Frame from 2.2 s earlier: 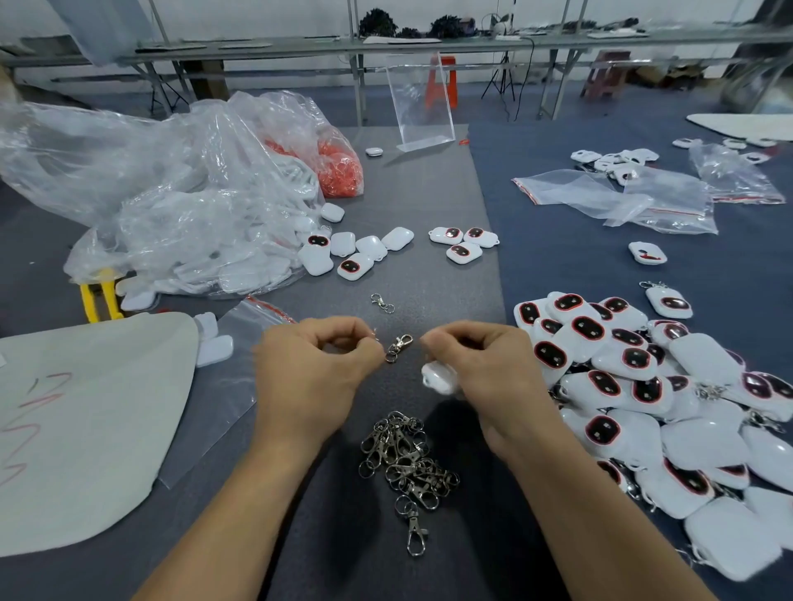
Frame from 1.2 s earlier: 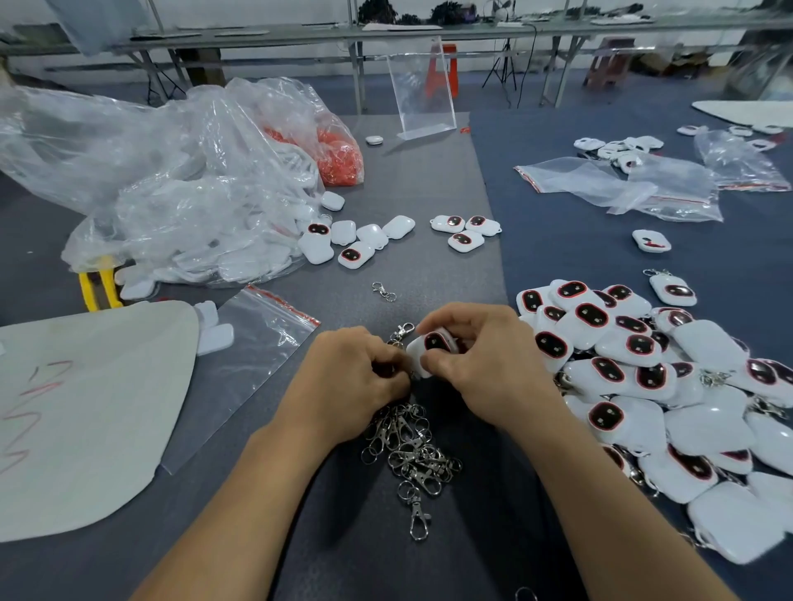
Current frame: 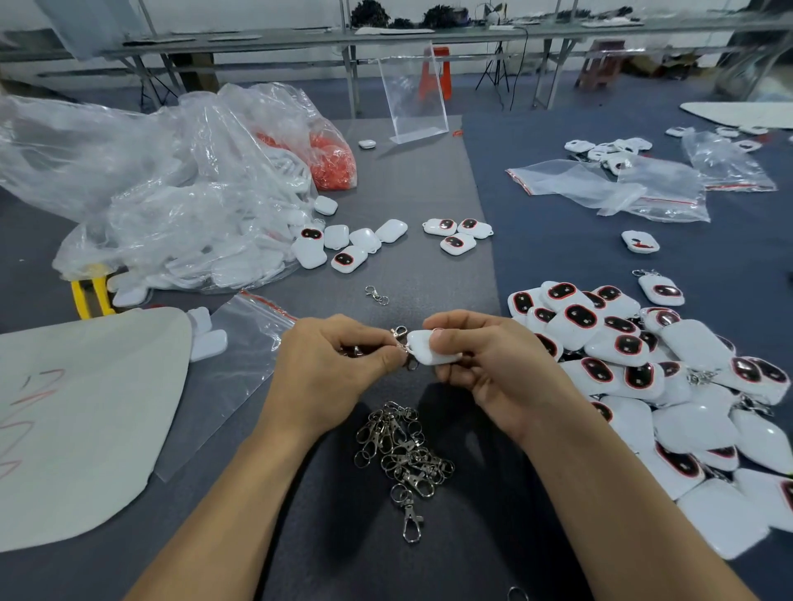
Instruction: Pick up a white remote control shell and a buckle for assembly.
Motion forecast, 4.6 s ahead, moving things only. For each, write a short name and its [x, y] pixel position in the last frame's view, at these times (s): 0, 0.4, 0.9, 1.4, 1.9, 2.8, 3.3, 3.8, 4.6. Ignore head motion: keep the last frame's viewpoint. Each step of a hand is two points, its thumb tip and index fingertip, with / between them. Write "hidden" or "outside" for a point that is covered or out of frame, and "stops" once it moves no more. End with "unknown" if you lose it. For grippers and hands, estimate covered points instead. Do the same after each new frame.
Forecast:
white remote control shell: [432, 347] [418, 350] [427, 328] [430, 339] [436, 333] [439, 336] [412, 343] [435, 341] [438, 339]
metal swivel buckle: [404, 354] [403, 378] [401, 351] [407, 358] [411, 335] [422, 362] [417, 355] [413, 349] [414, 345]
left hand: [404, 351]/[404, 336] [398, 368]/[393, 375] [409, 330]/[411, 332] [408, 360]/[400, 375] [418, 341]/[428, 331] [429, 338]/[454, 343] [391, 380]/[383, 394] [412, 355]/[402, 374] [401, 344]/[408, 343]
right hand: [427, 346]/[423, 332] [413, 352]/[411, 336] [422, 330]/[425, 310] [420, 339]/[416, 323] [435, 329]/[430, 315] [440, 328]/[431, 317] [401, 338]/[384, 326] [438, 327]/[431, 314] [445, 321]/[435, 315]

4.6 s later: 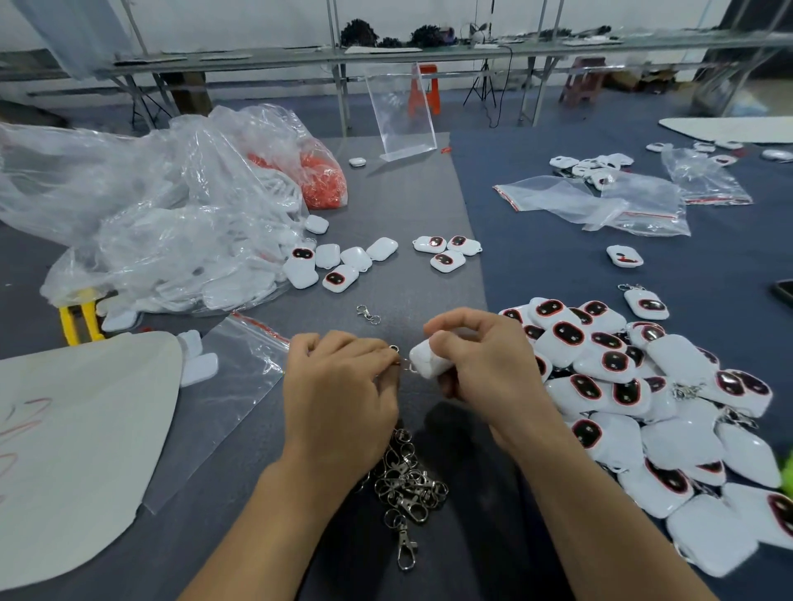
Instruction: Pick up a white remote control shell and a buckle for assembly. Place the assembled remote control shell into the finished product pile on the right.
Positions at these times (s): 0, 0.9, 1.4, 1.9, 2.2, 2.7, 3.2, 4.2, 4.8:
white remote control shell: [430, 358] [454, 387] [454, 387] hidden hidden hidden hidden hidden hidden
white remote control shell: hidden hidden hidden [394, 322] [420, 376] [442, 362] [446, 362] [432, 366] [434, 363]
metal swivel buckle: hidden [390, 361] [380, 362] [378, 349] [392, 361] [392, 361] [394, 361] [387, 382] [389, 377]
white remote control shell: [339, 278] [339, 278] [343, 309] [363, 328] stops
white remote control shell: hidden hidden [330, 248] [339, 286] stops
left hand: [393, 365]/[400, 364] [386, 363]/[394, 351] [378, 363]/[386, 357] [373, 352]/[375, 333] [389, 358]/[393, 343] [386, 368]/[398, 358] [388, 365]/[400, 358] [381, 378]/[394, 366] [384, 379]/[392, 366]
right hand: [437, 340]/[426, 336] [382, 244]/[411, 230] [340, 289]/[331, 277] [390, 325]/[371, 308] [386, 382]/[397, 366] [399, 365]/[397, 363] [404, 363]/[397, 360] [388, 366]/[387, 364] [391, 360]/[385, 364]

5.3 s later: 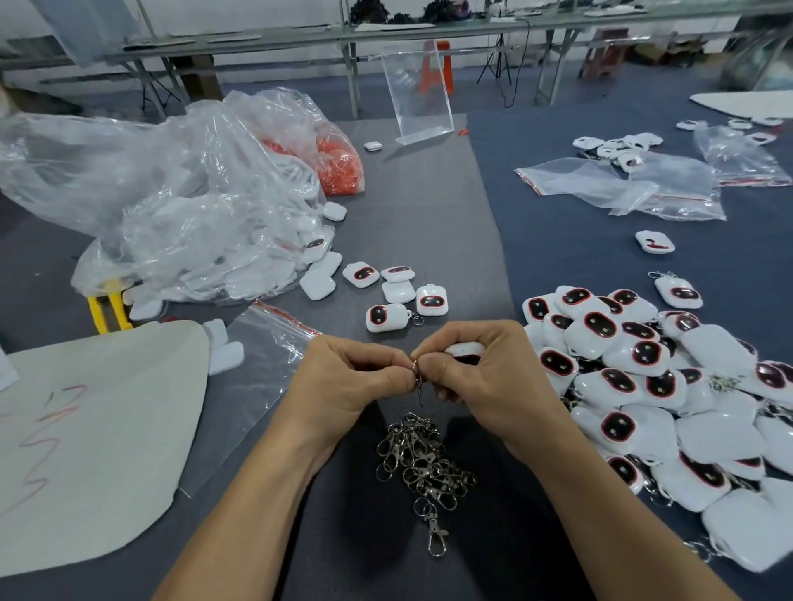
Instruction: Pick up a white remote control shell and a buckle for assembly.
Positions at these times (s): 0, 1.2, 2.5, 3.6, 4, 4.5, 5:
white remote control shell: [465, 353] [440, 356] [448, 352] [440, 370] [449, 357] [444, 362] [446, 345]
metal swivel buckle: [418, 375] [419, 384] [424, 383] [417, 374] [423, 363] [432, 395] [432, 385]
left hand: [414, 385]/[418, 372] [420, 394]/[432, 374] [417, 390]/[430, 379] [423, 389]/[435, 373] [419, 376]/[431, 352] [432, 382]/[436, 365] [442, 356]/[436, 359]
right hand: [418, 361]/[415, 364] [450, 345]/[445, 337] [454, 343]/[445, 343] [449, 359]/[438, 364] [458, 361]/[449, 349] [454, 363]/[443, 351] [457, 350]/[445, 334]

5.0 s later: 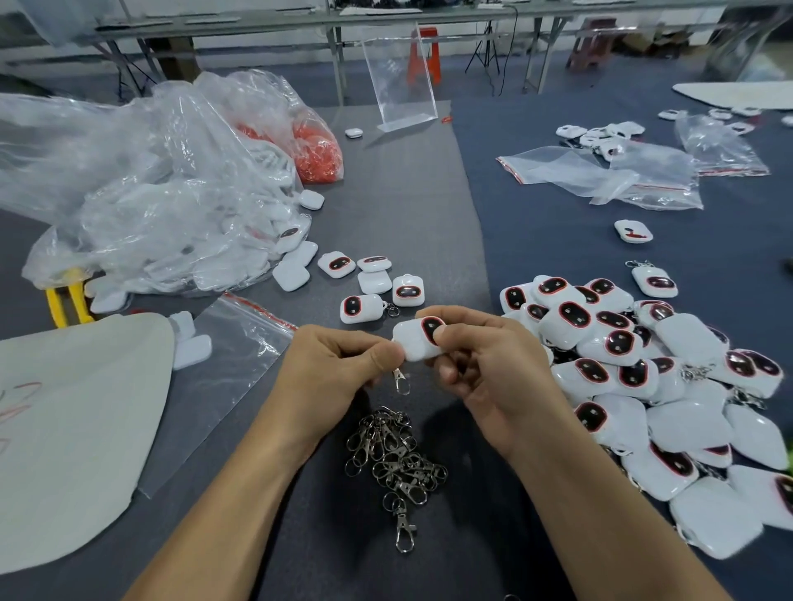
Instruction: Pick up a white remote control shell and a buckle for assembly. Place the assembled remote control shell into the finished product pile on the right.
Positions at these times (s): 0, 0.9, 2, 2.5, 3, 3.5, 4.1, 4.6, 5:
white remote control shell: [419, 337] [426, 330] [419, 329] [403, 335] [451, 357] [503, 380] stops
white remote control shell: [408, 291] [408, 291] [408, 291] [408, 291] [408, 291] [389, 302] [393, 352] [444, 326] [419, 342]
metal swivel buckle: [401, 378] [400, 346] [392, 341] hidden hidden hidden hidden hidden hidden
metal swivel buckle: hidden hidden hidden hidden hidden hidden hidden [380, 389] [372, 370]
bunch of metal buckles: [378, 435] [378, 435] [378, 435] [378, 435] [378, 435] [378, 435] [373, 432] [360, 428] [358, 428]
left hand: [412, 349]/[407, 352] [400, 344]/[410, 361] [402, 347]/[412, 358] [387, 363]/[383, 381] [380, 371]/[386, 363] [338, 359]/[350, 349] [395, 438]/[398, 403] [370, 380]/[380, 374] [365, 355]/[371, 349]
right hand: [429, 342]/[416, 325] [434, 327]/[420, 309] [432, 322]/[417, 307] [408, 322]/[393, 305] [518, 317]/[497, 279] [403, 324]/[393, 308] [410, 347]/[386, 334] [448, 332]/[436, 319] [394, 363]/[393, 333]

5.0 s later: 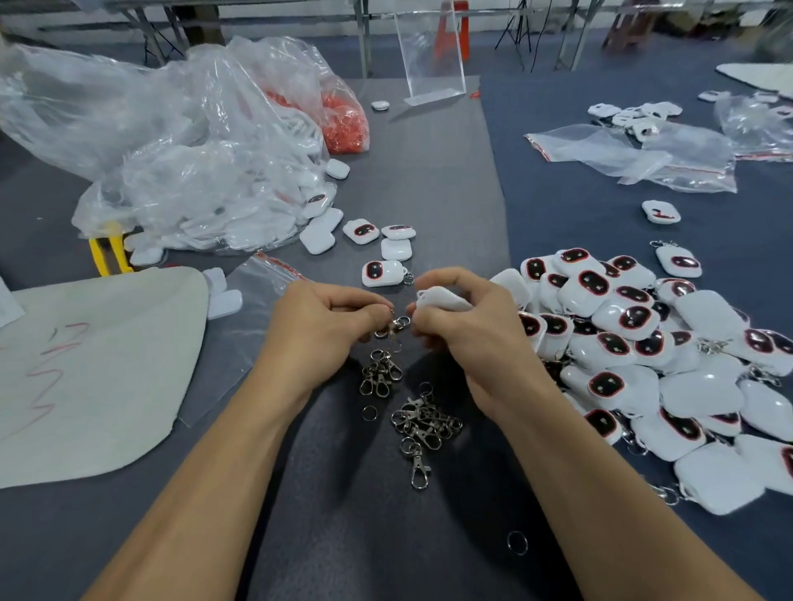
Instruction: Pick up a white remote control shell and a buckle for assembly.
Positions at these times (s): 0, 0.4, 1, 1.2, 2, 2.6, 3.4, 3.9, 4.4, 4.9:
white remote control shell: [441, 301] [437, 311] [440, 308] [451, 302] [457, 297] [450, 304] [444, 309] [455, 306] [442, 318] [442, 323]
metal swivel buckle: [394, 326] [396, 322] [402, 324] [410, 319] [417, 318] [414, 331] [410, 340] [416, 342] [411, 338] [410, 338]
left hand: [388, 313]/[395, 305] [388, 318]/[397, 306] [395, 313]/[410, 283] [403, 310]/[415, 290] [410, 320]/[418, 301] [409, 330]/[419, 315] [400, 337]/[415, 326] [421, 343]/[412, 340] [420, 348]/[427, 337] [421, 350]/[429, 337]
right hand: [415, 321]/[416, 291] [399, 325]/[402, 322] [404, 314]/[406, 316] [416, 314]/[413, 315] [416, 319]/[418, 313] [417, 336]/[415, 327] [409, 342]/[408, 333] [448, 322]/[441, 304] [444, 328]/[427, 310] [447, 325]/[425, 315]

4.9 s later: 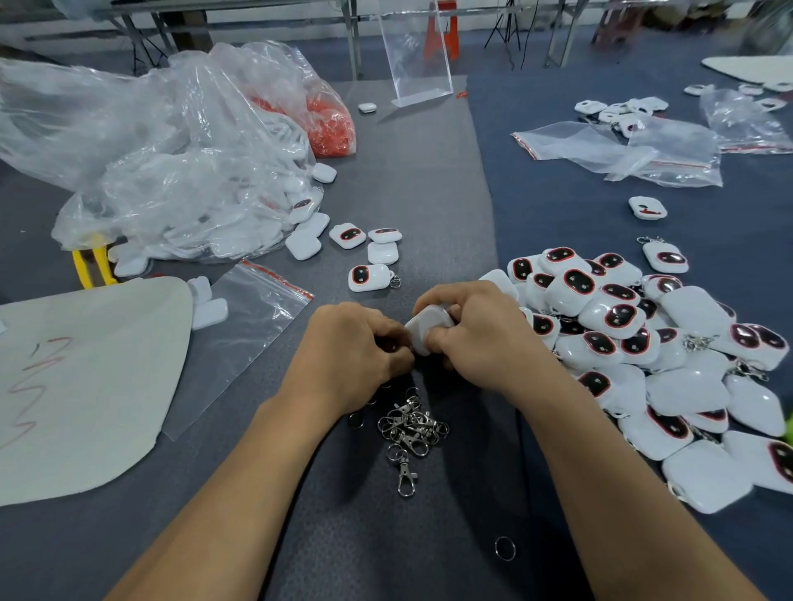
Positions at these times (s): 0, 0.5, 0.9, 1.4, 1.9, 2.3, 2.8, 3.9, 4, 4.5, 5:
white remote control shell: [428, 327] [429, 329] [432, 315] [431, 317] [427, 303] [427, 302] [430, 297] [427, 298] [433, 299] [422, 298] [417, 299]
metal swivel buckle: [396, 343] [394, 341] [397, 325] [406, 337] [404, 319] [399, 331] [401, 338] [398, 317] [409, 312] [379, 328] hidden
left hand: [407, 355]/[416, 342] [407, 351]/[414, 339] [396, 341]/[408, 312] [406, 336]/[412, 328] [405, 324]/[408, 293] [402, 316]/[407, 310] [410, 308]/[420, 306] [405, 319]/[407, 333] [417, 317]/[425, 325] [400, 325]/[395, 335] [395, 337]/[387, 351]
right hand: [433, 329]/[411, 319] [434, 340]/[417, 327] [433, 325]/[422, 312] [432, 326]/[421, 312] [429, 313]/[414, 297] [425, 312]/[415, 295] [429, 306]/[417, 289] [430, 301]/[416, 280] [436, 303]/[419, 288] [425, 299]/[408, 278] [415, 303]/[398, 283]

